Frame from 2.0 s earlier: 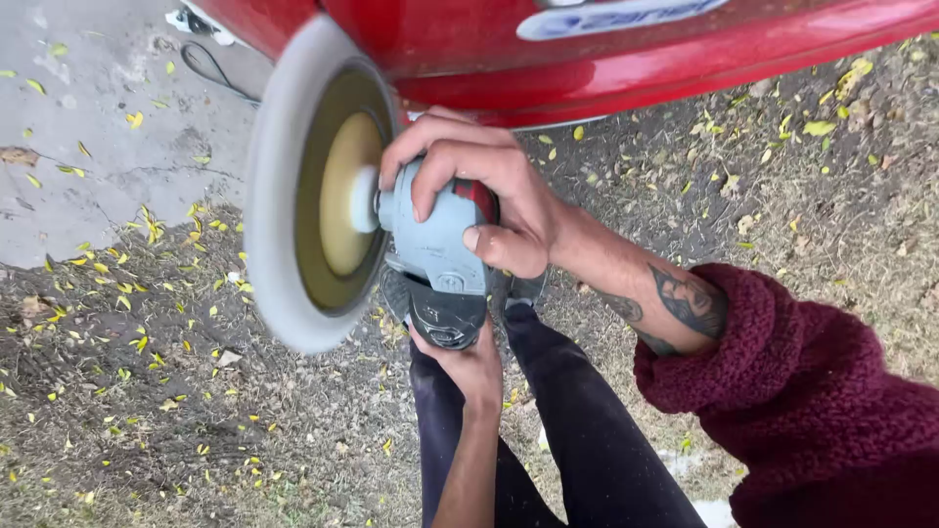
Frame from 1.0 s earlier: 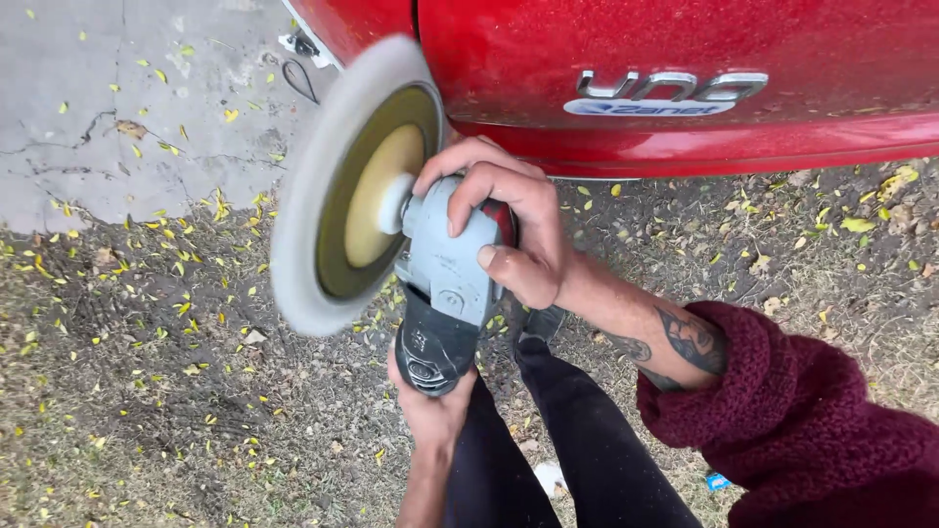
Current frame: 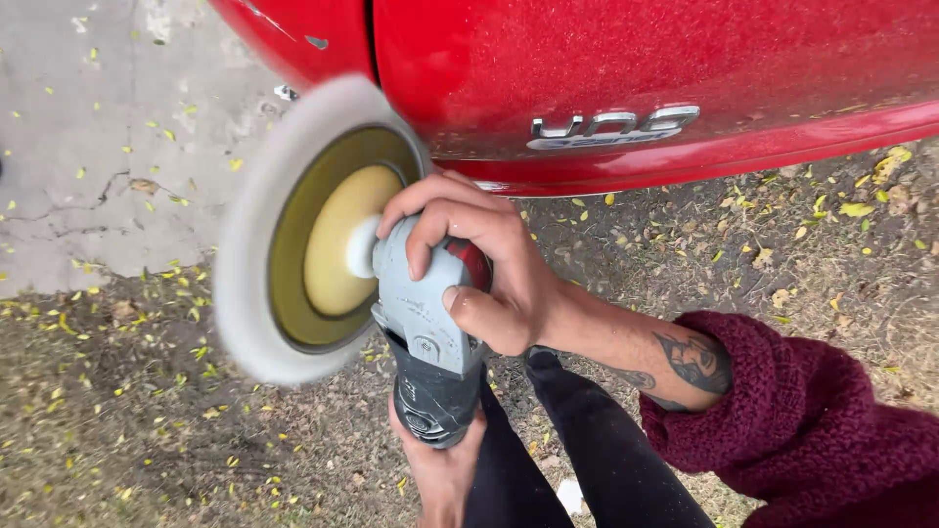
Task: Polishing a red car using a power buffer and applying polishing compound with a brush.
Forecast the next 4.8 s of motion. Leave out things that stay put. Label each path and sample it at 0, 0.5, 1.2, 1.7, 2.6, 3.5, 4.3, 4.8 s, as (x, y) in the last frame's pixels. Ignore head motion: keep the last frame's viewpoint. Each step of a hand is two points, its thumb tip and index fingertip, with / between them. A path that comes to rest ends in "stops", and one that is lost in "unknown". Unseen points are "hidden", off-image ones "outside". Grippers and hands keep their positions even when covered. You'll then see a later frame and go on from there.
grey and black power buffer with round pad: (389, 276) (470, 283) (470, 247) (483, 256) (446, 242) (408, 239) (402, 234) (401, 225)
left hand: (479, 408)/(395, 383) (529, 393)/(477, 357) (573, 360)/(504, 318) (570, 368)/(533, 335) (541, 362)/(513, 327) (468, 366)/(484, 327) (440, 351)/(475, 350) (414, 359)/(471, 320)
right hand: (447, 302)/(437, 273) (476, 266)/(465, 255) (396, 278)/(387, 272) (420, 263)/(414, 255) (371, 249)/(363, 234) (337, 220)/(338, 202) (335, 206)/(353, 185) (345, 202)/(363, 178)

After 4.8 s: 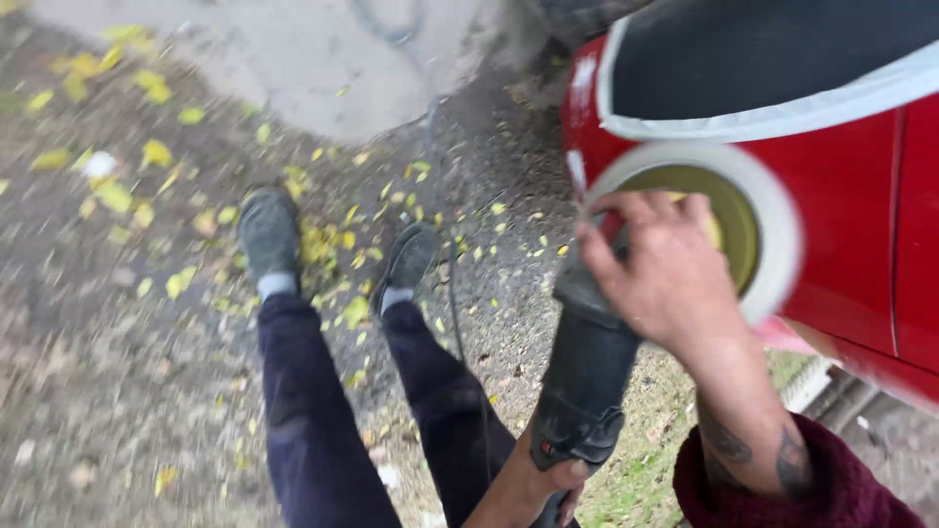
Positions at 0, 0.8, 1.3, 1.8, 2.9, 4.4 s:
grey and black power buffer with round pad: (624, 301) (643, 302) (549, 260) (506, 186) (490, 103) (474, 117)
left hand: (582, 462)/(581, 400) (566, 467)/(563, 390) (534, 405)/(526, 367) (510, 318)/(483, 287) (469, 238)/(450, 213) (453, 223)/(442, 219)
right hand: (585, 236)/(603, 211) (618, 220)/(635, 203) (523, 202)/(536, 181) (473, 133)/(492, 106) (485, 34)/(503, 1) unknown

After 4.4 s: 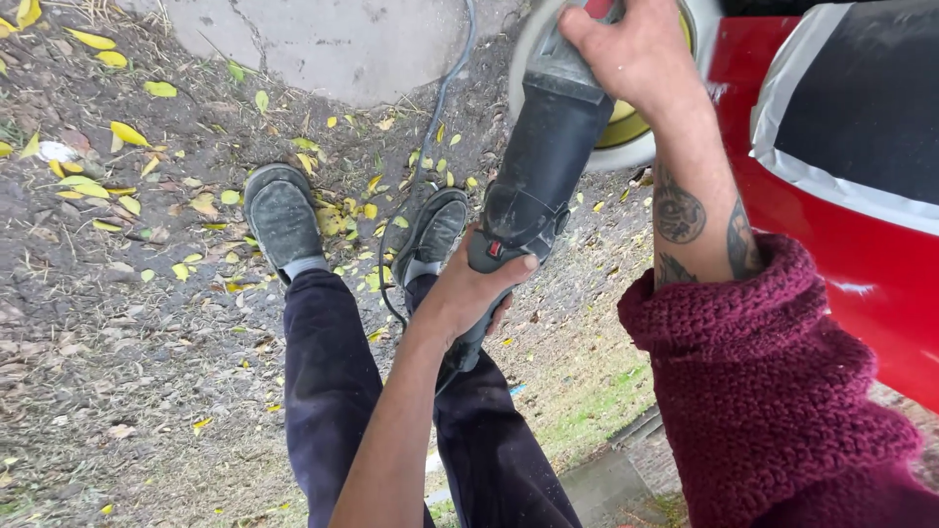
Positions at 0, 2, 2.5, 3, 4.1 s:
grey and black power buffer with round pad: (569, 117) (598, 124) (586, 194) (573, 113) (590, 149)
left hand: (537, 263)/(513, 238) (561, 264)/(558, 264) (547, 288)/(557, 323) (544, 210)/(545, 256) (558, 284)/(558, 288)

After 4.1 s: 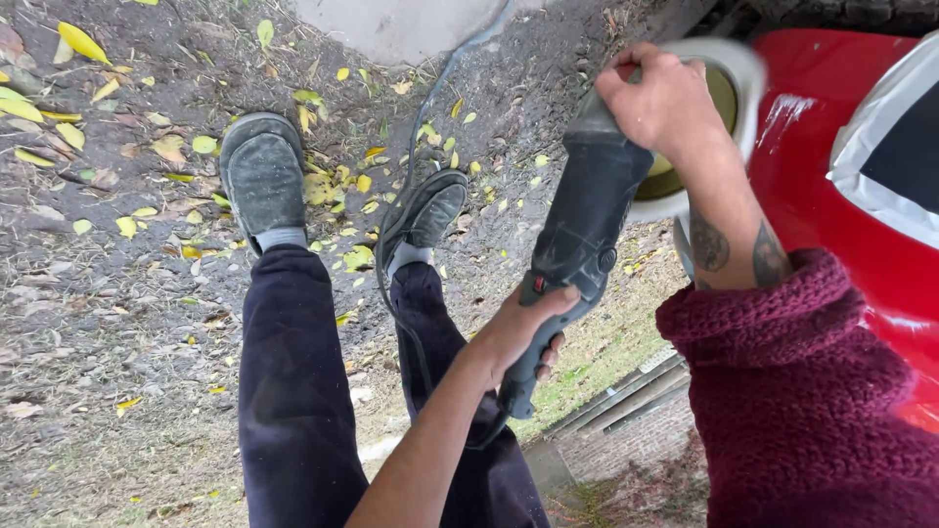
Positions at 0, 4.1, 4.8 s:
grey and black power buffer with round pad: (616, 161) (650, 170) (641, 220)
left hand: (576, 297)/(567, 299) (610, 318)/(595, 293) (612, 355)/(595, 317)

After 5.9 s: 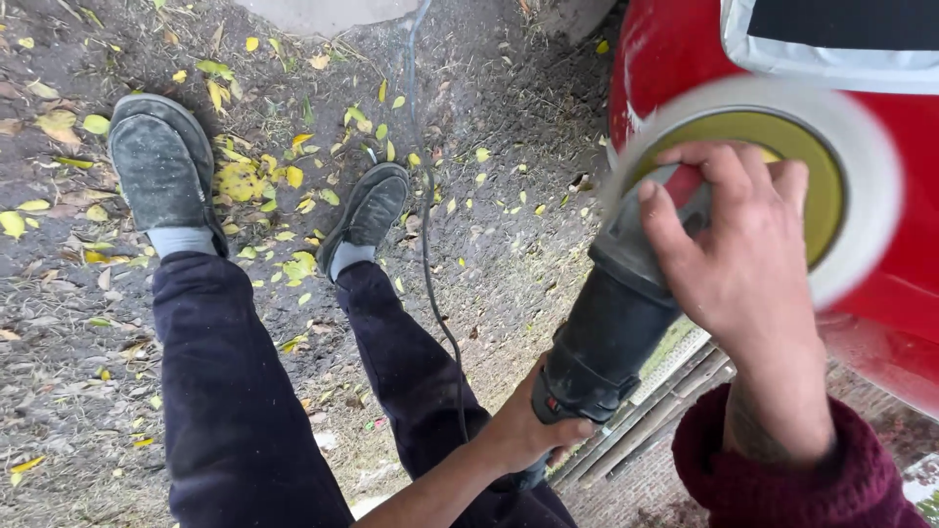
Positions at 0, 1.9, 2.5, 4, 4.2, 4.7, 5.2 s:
grey and black power buffer with round pad: (657, 267) (545, 99) (414, 161) outside outside outside outside
left hand: (593, 426)/(578, 360) (548, 236)/(534, 238) (322, 322)/(289, 255) outside outside outside outside
right hand: (649, 193)/(674, 169) (537, 25)/(536, 21) (461, 126)/(497, 117) (493, 39)/(512, 10) (510, 46)/(511, 24) (518, 62)/(519, 38) (520, 56)/(518, 39)

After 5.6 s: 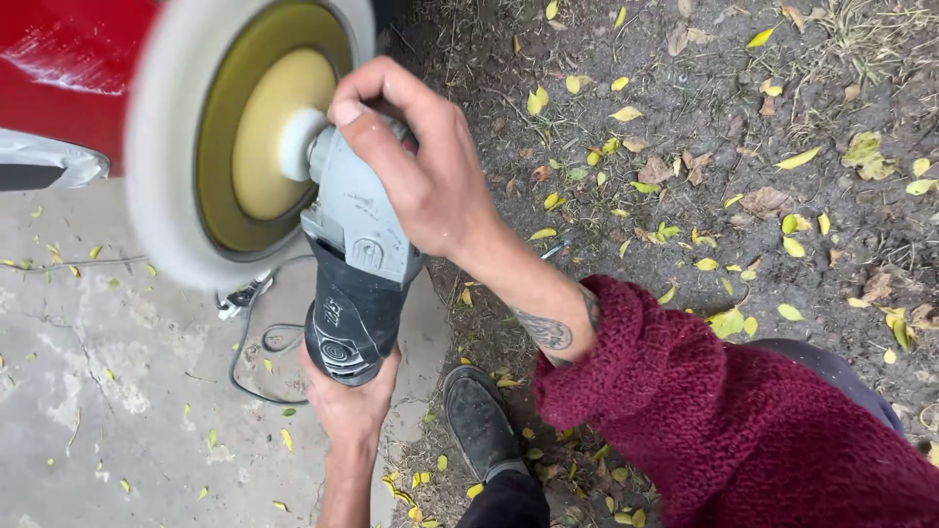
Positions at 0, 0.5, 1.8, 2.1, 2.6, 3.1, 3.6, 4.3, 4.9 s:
grey and black power buffer with round pad: (326, 205) (323, 183) (332, 208) (348, 239) (271, 179) (339, 239) (306, 145) (336, 212) (377, 221)
left hand: (392, 344)/(303, 324) (395, 337)/(310, 320) (390, 364)/(301, 339) (386, 377)/(311, 356) (365, 366)/(260, 337) (388, 384)/(310, 364) (390, 337)/(281, 301) (390, 370)/(304, 349) (419, 368)/(343, 345)
right hand: (349, 111)/(348, 120) (350, 103)/(350, 105) (360, 121)/(360, 124) (367, 166)/(361, 165) (302, 45)/(314, 67) (349, 168)/(368, 162) outside/(347, 25) (371, 118)/(397, 113) (389, 144)/(410, 140)

